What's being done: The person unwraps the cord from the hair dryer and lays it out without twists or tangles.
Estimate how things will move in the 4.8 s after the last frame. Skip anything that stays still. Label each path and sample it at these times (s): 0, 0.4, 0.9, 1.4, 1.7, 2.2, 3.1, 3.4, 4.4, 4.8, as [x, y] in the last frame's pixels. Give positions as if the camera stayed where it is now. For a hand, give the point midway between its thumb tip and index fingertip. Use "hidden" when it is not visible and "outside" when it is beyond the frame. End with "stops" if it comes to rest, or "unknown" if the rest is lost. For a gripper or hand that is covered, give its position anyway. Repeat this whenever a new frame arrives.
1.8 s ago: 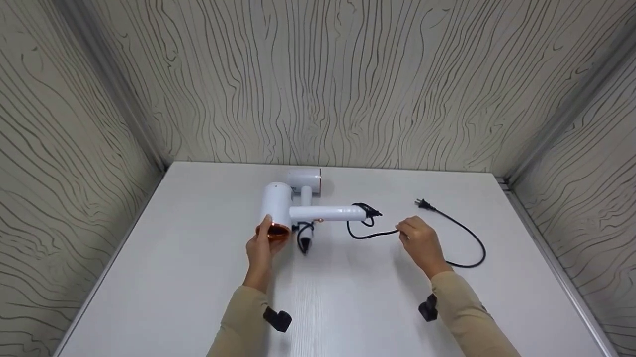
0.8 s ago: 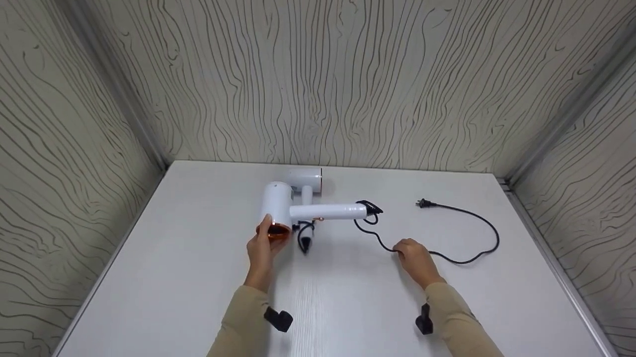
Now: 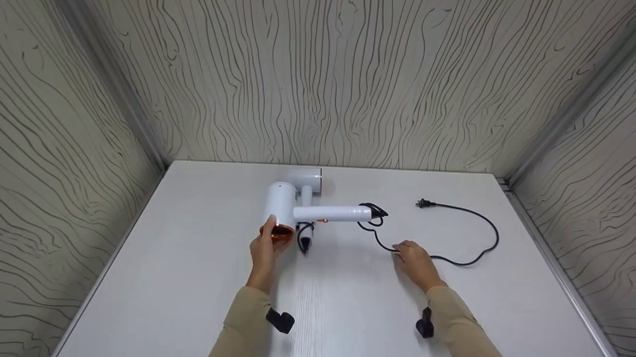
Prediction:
right hand: [402, 260] [399, 258] [393, 251] [384, 240] [380, 237] [378, 236] [387, 232] [390, 231] [397, 232] [395, 238]

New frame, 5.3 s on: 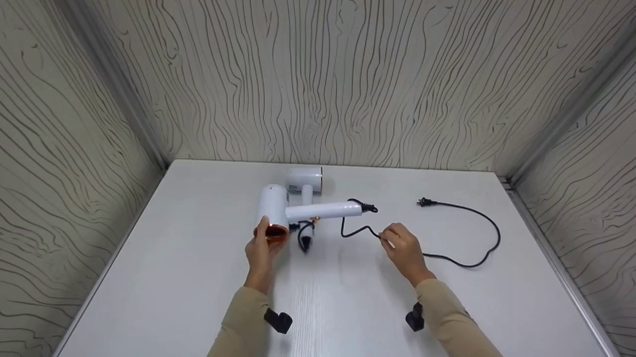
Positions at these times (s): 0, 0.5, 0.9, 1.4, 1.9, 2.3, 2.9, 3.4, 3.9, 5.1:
black power cord with plug: [435, 256] [435, 264] [434, 273] [437, 277] [441, 250] [443, 247] [444, 252] stops
right hand: [388, 246] [386, 251] [389, 260] [398, 266] [408, 265] [412, 263] [410, 261] [400, 251] [391, 236] [382, 238]

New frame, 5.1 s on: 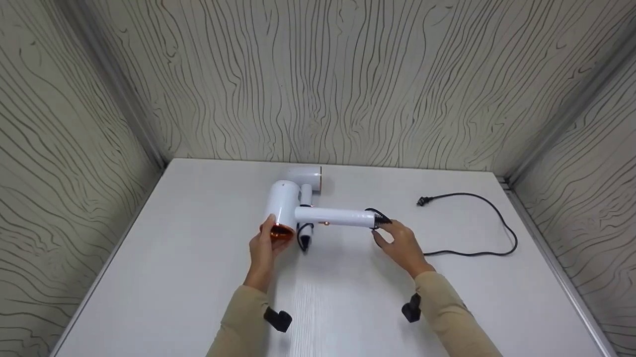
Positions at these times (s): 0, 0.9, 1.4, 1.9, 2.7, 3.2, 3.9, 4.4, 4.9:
white hair dryer with copper-orange rim: [304, 212] [306, 216] [305, 218] [299, 217] [285, 212] stops
black power cord with plug: [443, 252] [444, 255] [444, 256] [445, 258] [450, 261] [457, 264] [463, 268] [464, 268] [468, 269]
left hand: [282, 228] [286, 231] [284, 232] [278, 232] [262, 227] [255, 228] [254, 230] [255, 229] [260, 228]
right hand: [381, 237] [387, 237] [389, 231] [395, 230] [407, 236] [421, 239] [431, 243] [433, 244] [440, 244]

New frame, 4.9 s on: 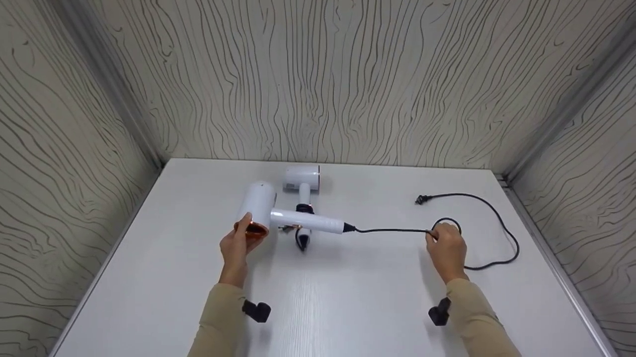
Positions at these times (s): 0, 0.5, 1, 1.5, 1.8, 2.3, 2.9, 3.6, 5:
white hair dryer with copper-orange rim: [278, 214] [286, 218] [307, 225] [320, 227] [328, 228] [338, 232] [346, 238] [348, 241] [353, 237]
left hand: [258, 228] [267, 230] [289, 233] [303, 233] [311, 233] [322, 237] [330, 243] [331, 245] [335, 245]

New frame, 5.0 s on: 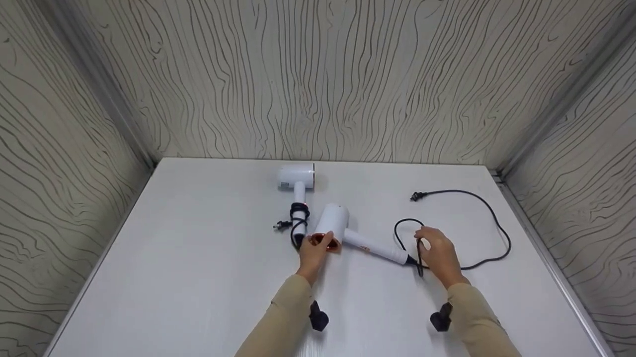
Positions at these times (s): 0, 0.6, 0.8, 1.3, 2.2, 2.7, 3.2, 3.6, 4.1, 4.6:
white hair dryer with copper-orange rim: [349, 235] [349, 235] [348, 235] [349, 236] [348, 235] [348, 235] [349, 232] [352, 224] [359, 215] [368, 205]
left hand: [330, 243] [332, 248] [337, 254] [333, 266] [307, 267] [280, 262] [274, 264] stops
right hand: [426, 247] [425, 249] [424, 250] [421, 252] [397, 260] [394, 261] [395, 259] [396, 258] [395, 254] [394, 247]

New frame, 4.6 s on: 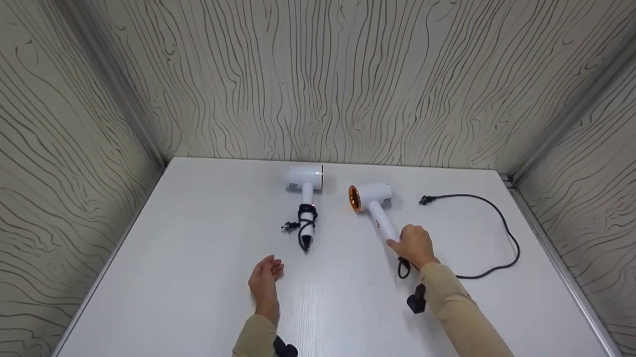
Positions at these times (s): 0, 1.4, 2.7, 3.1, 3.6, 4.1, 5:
white hair dryer with copper-orange rim: [376, 207] [380, 194] stops
black power cord with plug: [467, 278] [460, 270] [461, 268] [465, 272] [473, 277] [473, 279] [483, 284]
right hand: [402, 250] [394, 233] [416, 256] [426, 264] [437, 274] [434, 275] [435, 242]

